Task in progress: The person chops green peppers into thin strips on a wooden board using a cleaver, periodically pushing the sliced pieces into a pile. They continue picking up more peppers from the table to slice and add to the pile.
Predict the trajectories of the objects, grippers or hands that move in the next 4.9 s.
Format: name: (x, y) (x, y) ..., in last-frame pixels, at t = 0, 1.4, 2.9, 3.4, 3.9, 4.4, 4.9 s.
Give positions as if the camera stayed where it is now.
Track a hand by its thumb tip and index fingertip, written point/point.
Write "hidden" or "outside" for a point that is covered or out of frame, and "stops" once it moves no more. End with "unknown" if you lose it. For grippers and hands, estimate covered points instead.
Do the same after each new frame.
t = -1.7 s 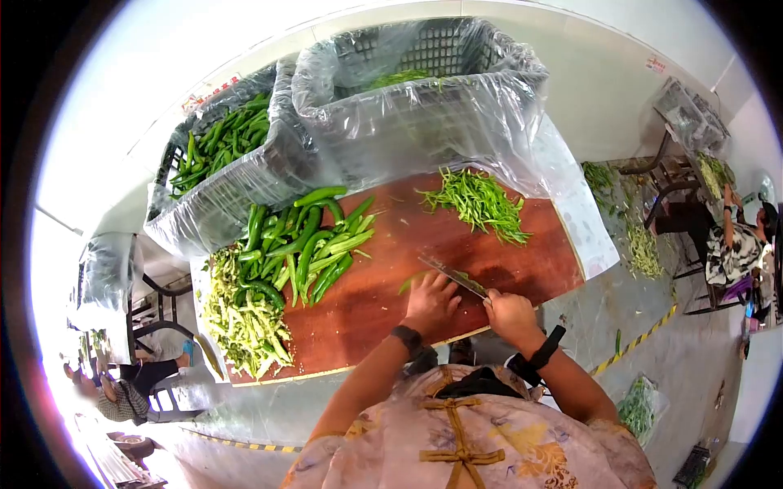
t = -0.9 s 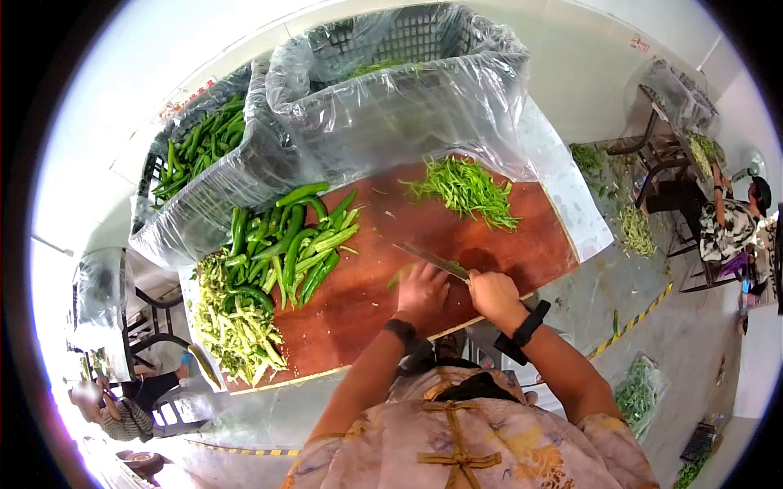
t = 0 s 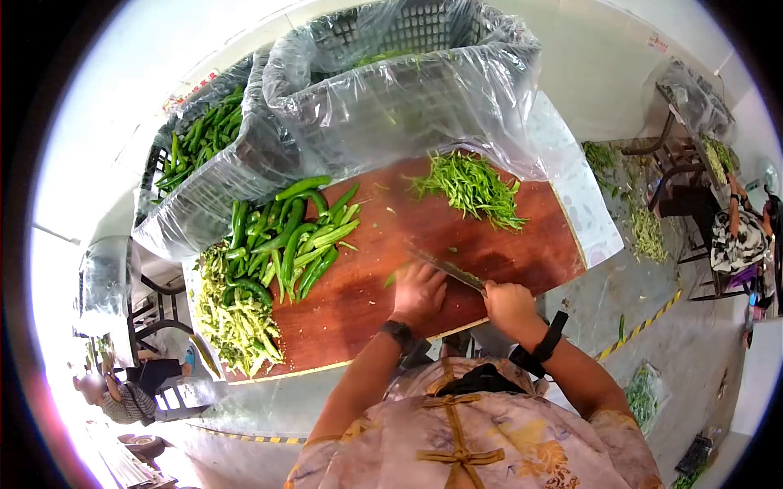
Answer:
steel cleaver: (451, 270) (449, 273) (446, 274) (424, 244) (446, 275) (431, 253) (442, 276)
right hand: (485, 292)/(491, 290) (480, 294)/(486, 290) (475, 295)/(482, 293) (456, 264)/(463, 264) (477, 300)/(484, 297) (461, 273)/(469, 272) (474, 297)/(480, 296)

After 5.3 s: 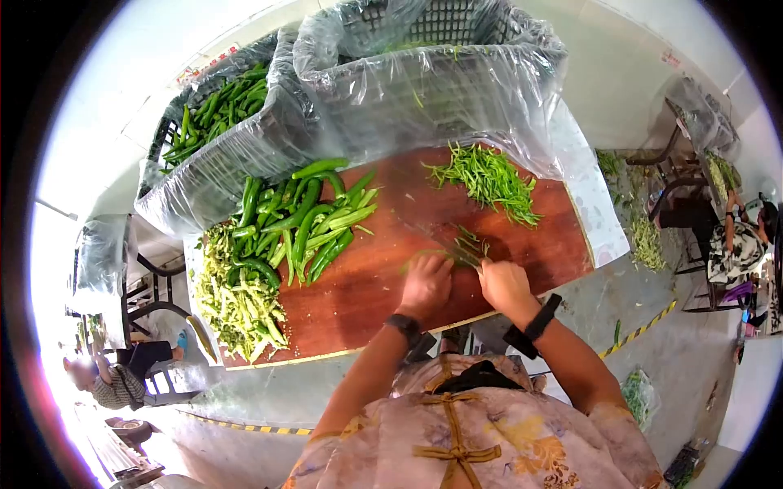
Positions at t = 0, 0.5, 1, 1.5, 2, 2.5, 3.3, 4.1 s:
steel cleaver: (448, 243) (441, 252) (458, 267) (437, 224) (454, 266) (467, 262) (467, 260) (453, 249)
bunch of thin pepper strips: (471, 242) (471, 242) (471, 242) (462, 234) (486, 217) stops
right hand: (479, 268)/(487, 269) (471, 273)/(478, 273) (489, 291)/(497, 291) (466, 249)/(474, 251) (484, 288)/(492, 288) (495, 283)/(500, 279) (496, 285)/(503, 283) (483, 273)/(490, 273)

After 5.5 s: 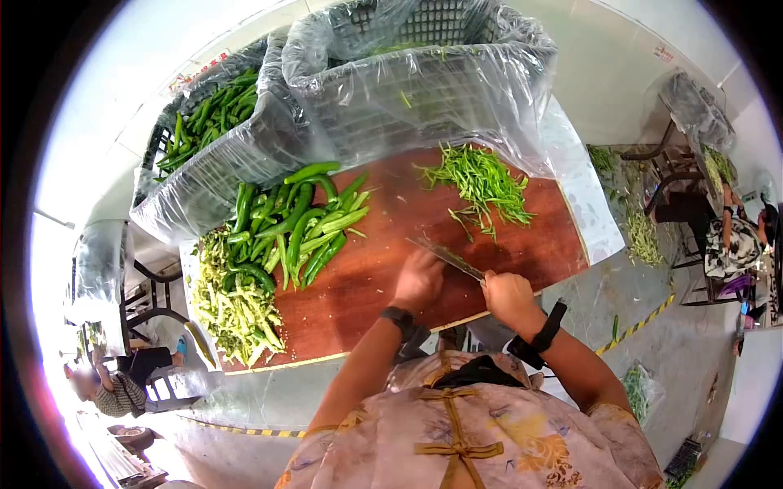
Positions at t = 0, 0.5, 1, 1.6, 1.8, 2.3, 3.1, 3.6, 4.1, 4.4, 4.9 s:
steel cleaver: (454, 259) (433, 224) (436, 250) (445, 257) (426, 242) (449, 258) (442, 255) (442, 258) (431, 255) (447, 241) (431, 256)
right hand: (485, 280)/(491, 284) (462, 248)/(470, 250) (467, 273)/(476, 274) (475, 279)/(484, 279) (457, 263)/(464, 264) (477, 280)/(484, 279) (473, 275)/(479, 275) (471, 278)/(479, 278) (465, 278)/(471, 278) (470, 262)/(476, 264) (462, 274)/(470, 275)

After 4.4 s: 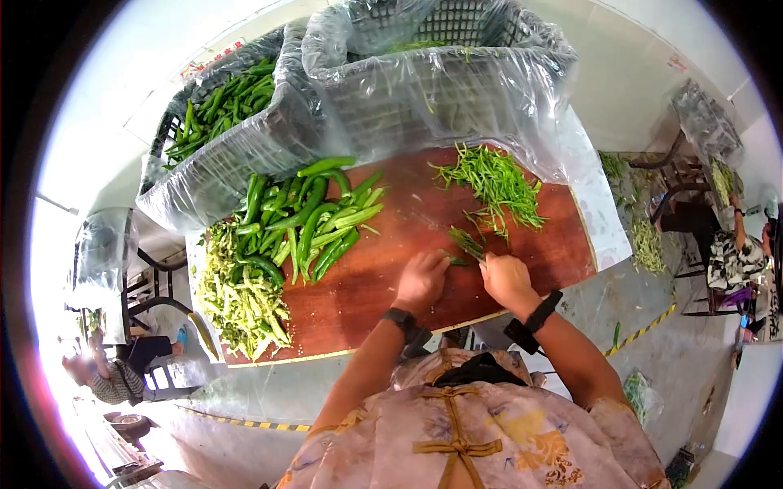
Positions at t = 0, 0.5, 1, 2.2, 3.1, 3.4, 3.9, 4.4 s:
steel cleaver: (461, 242) (444, 256) (458, 265) (430, 253) (453, 269) (451, 268) (449, 264) (423, 252)
split green pepper: (451, 260) (438, 258) (439, 258) (436, 260) stops
right hand: (483, 264)/(489, 266) (475, 275)/(482, 277) (488, 287)/(495, 288) (459, 272)/(468, 272) (483, 293)/(491, 290) (481, 289)/(490, 289) (478, 280)/(487, 280) (461, 274)/(470, 276)

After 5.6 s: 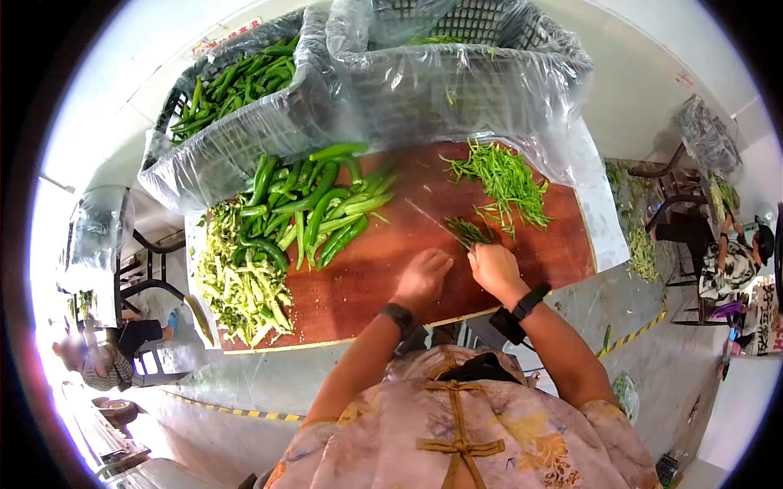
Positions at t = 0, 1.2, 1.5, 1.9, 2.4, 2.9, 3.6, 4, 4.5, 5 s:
steel cleaver: (442, 226) (455, 261) (450, 257) (443, 234) (446, 256) (426, 229) (458, 253) (461, 228) (470, 253) (475, 253)
split green pepper: (335, 240) (335, 240) (335, 240) (335, 240) (335, 240) (335, 240) (335, 240) (338, 232) (346, 234) (375, 225)
bunch of thin pepper strips: (469, 231) (468, 232) (468, 232) (468, 232) (468, 232) (468, 232) (465, 233) (500, 207) hidden hidden
left hand: (441, 275)/(452, 261) (433, 270)/(440, 256) (433, 269)/(439, 257) (432, 268)/(442, 252) (432, 268)/(439, 257) (432, 268)/(440, 256) (354, 262)/(355, 248) (340, 250)/(334, 235) (342, 247)/(337, 235) (372, 237)/(372, 221)
right hand: (469, 253)/(479, 256) (482, 288)/(491, 286) (478, 284)/(487, 284) (468, 262)/(477, 263) (476, 282)/(486, 282) (451, 255)/(460, 261) (492, 274)/(492, 261) (492, 258)/(501, 256) (498, 281)/(504, 276) (497, 283)/(503, 272)

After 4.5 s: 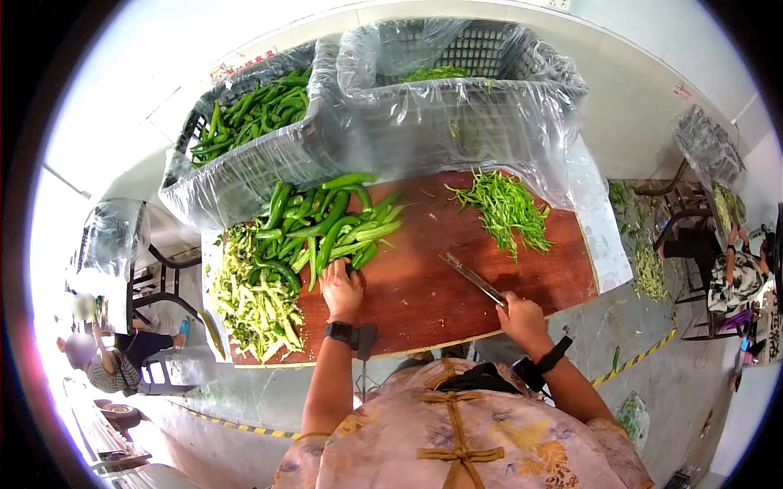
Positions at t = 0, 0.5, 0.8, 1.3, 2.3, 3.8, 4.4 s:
steel cleaver: (473, 278) (478, 278) (491, 274) (478, 286) (458, 266) (465, 282) (474, 288)
split green pepper: (356, 259) (383, 251) (448, 285) stops
left hand: (352, 271)/(347, 260) (380, 262)/(379, 247) (437, 301)/(446, 285) (461, 303)/(467, 283) stops
right hand: (500, 304)/(506, 299) (499, 306)/(505, 295) (510, 306)/(516, 300) (502, 310)/(508, 304) (487, 286)/(492, 283) (492, 303)/(498, 302) (499, 310)/(506, 309)

